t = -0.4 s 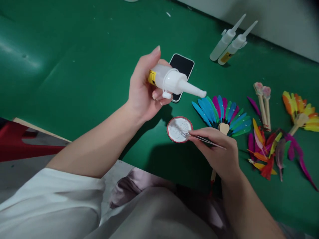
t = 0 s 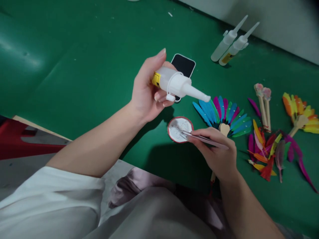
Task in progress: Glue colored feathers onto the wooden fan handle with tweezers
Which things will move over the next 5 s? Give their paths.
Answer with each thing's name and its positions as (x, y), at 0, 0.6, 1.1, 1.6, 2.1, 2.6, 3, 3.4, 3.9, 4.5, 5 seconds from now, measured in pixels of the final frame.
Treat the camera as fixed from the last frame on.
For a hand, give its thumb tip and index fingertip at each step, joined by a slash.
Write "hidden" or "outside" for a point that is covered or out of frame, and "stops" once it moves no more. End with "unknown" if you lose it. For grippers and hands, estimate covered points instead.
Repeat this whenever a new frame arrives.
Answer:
white glue bottle with yellow label: (173, 82) (174, 85) (173, 85) (176, 86) (176, 85) (181, 94) (187, 104) (188, 104) (185, 98) (187, 96) (191, 91)
pink metal tweezers: (205, 140) (216, 133) (198, 143) (189, 142) (189, 142) (227, 141) (252, 137) (249, 136) (243, 133) (241, 132) (245, 133)
left hand: (156, 29)/(174, 81) (162, 45)/(175, 83) (160, 39)/(174, 81) (164, 45)/(176, 83) (161, 41)/(177, 83) (178, 57)/(183, 88) (191, 72)/(189, 98) (191, 72)/(188, 98) (189, 74)/(184, 92) (189, 75)/(188, 91) (190, 76)/(194, 85)
right hand: (191, 139)/(191, 136) (201, 130)/(202, 122) (186, 140)/(184, 136) (178, 139)/(174, 138) (178, 138)/(174, 137) (207, 135)/(211, 132) (236, 131)/(246, 131) (234, 130)/(243, 131) (230, 127)/(236, 127) (228, 127)/(233, 128) (231, 126)/(235, 126)

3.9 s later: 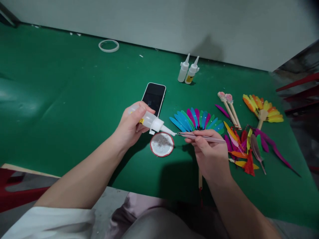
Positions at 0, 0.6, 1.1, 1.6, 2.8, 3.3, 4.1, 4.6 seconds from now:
white glue bottle with yellow label: (150, 120) (151, 118) (152, 115) (144, 114) hidden hidden hidden hidden
pink metal tweezers: (202, 137) (201, 137) (205, 137) (201, 137) hidden outside hidden hidden
left hand: (145, 105)/(151, 115) (144, 107)/(154, 113) (144, 107)/(157, 109) (138, 102)/(149, 111) unknown
right hand: (193, 135)/(196, 134) (192, 135)/(195, 135) (194, 133)/(197, 133) (191, 133)/(193, 133) outside outside unknown

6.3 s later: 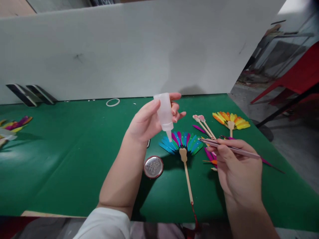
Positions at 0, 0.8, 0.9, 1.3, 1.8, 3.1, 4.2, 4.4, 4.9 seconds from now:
white glue bottle with yellow label: (165, 114) (161, 114) (161, 111) (156, 109) (164, 113) (157, 112) (166, 116) (167, 115) (163, 112)
pink metal tweezers: (230, 148) (230, 149) (230, 149) (227, 149) (220, 152) (238, 145) (219, 151) (218, 152) (221, 149)
left hand: (157, 93)/(176, 101) (164, 98)/(170, 112) (170, 106)/(169, 109) (138, 84)/(165, 112) (161, 89)/(172, 116) (187, 111)/(176, 121) (167, 91)/(177, 118) (169, 93)/(177, 119) (171, 101)/(176, 101)
right hand: (216, 144)/(221, 142) (216, 145)/(220, 142) (216, 145)/(220, 142) (213, 145)/(217, 144) (207, 149)/(213, 147) (224, 139)/(228, 138) (204, 150)/(210, 147) (202, 150)/(208, 147) (207, 147)/(213, 145)

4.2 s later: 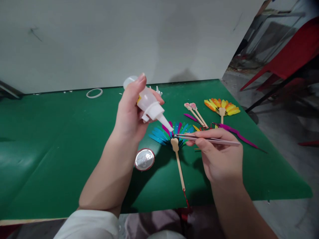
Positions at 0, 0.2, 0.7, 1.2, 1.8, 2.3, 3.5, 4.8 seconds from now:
left hand: (143, 67)/(160, 104) (147, 71)/(161, 105) (151, 83)/(159, 83) (153, 88)/(156, 90) (148, 79)/(164, 86) (148, 83)/(162, 88) (140, 72)/(156, 98) (147, 75)/(162, 102)
right hand: (192, 139)/(199, 135) (191, 140)/(197, 136) (196, 136)/(202, 133) (198, 136)/(203, 132) (197, 135)/(203, 132) (198, 136)/(203, 132) (194, 138)/(201, 135) (195, 137)/(201, 134)

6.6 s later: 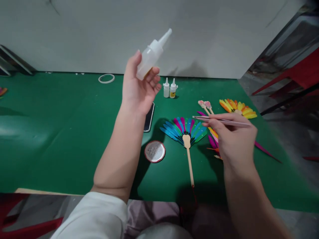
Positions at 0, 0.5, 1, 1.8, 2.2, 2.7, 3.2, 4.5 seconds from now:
white glue bottle with yellow label: (151, 57) (167, 97) (169, 112) (175, 119) stops
pink metal tweezers: (222, 121) (185, 127) (184, 127) (185, 126) (186, 127) (186, 128) (195, 123) (190, 125)
left hand: (142, 48)/(155, 60) (175, 109)/(172, 100) (173, 121)/(170, 117) (175, 128)/(174, 123) (175, 129)/(174, 123) (175, 129)/(175, 124) (175, 127)/(173, 122) (174, 127)/(175, 121)
right hand: (206, 118)/(209, 116) (178, 127)/(177, 127) (177, 128)/(177, 127) (177, 128)/(178, 127) (177, 128)/(178, 127) (178, 129)/(178, 128) (185, 123)/(186, 123) (182, 126)/(182, 126)

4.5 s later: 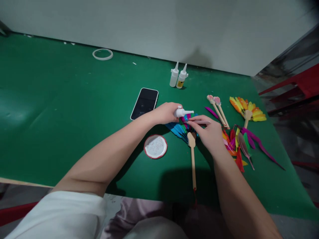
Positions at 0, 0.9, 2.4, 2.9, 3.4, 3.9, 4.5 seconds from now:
white glue bottle with yellow label: (180, 113) (179, 111) (175, 101) (175, 101) (175, 101) (176, 102) (190, 113)
pink metal tweezers: (198, 121) (197, 121) (190, 123) (184, 121) (184, 125) (184, 125) (282, 147)
left hand: (178, 122)/(180, 115) (179, 123)/(179, 117) (177, 115)/(179, 108) (176, 114)/(178, 107) (176, 114)/(178, 107) (177, 115)/(178, 108) (204, 134)/(196, 127)
right hand: (189, 122)/(188, 122) (189, 122)/(188, 121) (184, 122)/(181, 123) (182, 123)/(180, 124) (184, 126)/(179, 124) (187, 126)/(181, 123) (279, 127)/(241, 140)

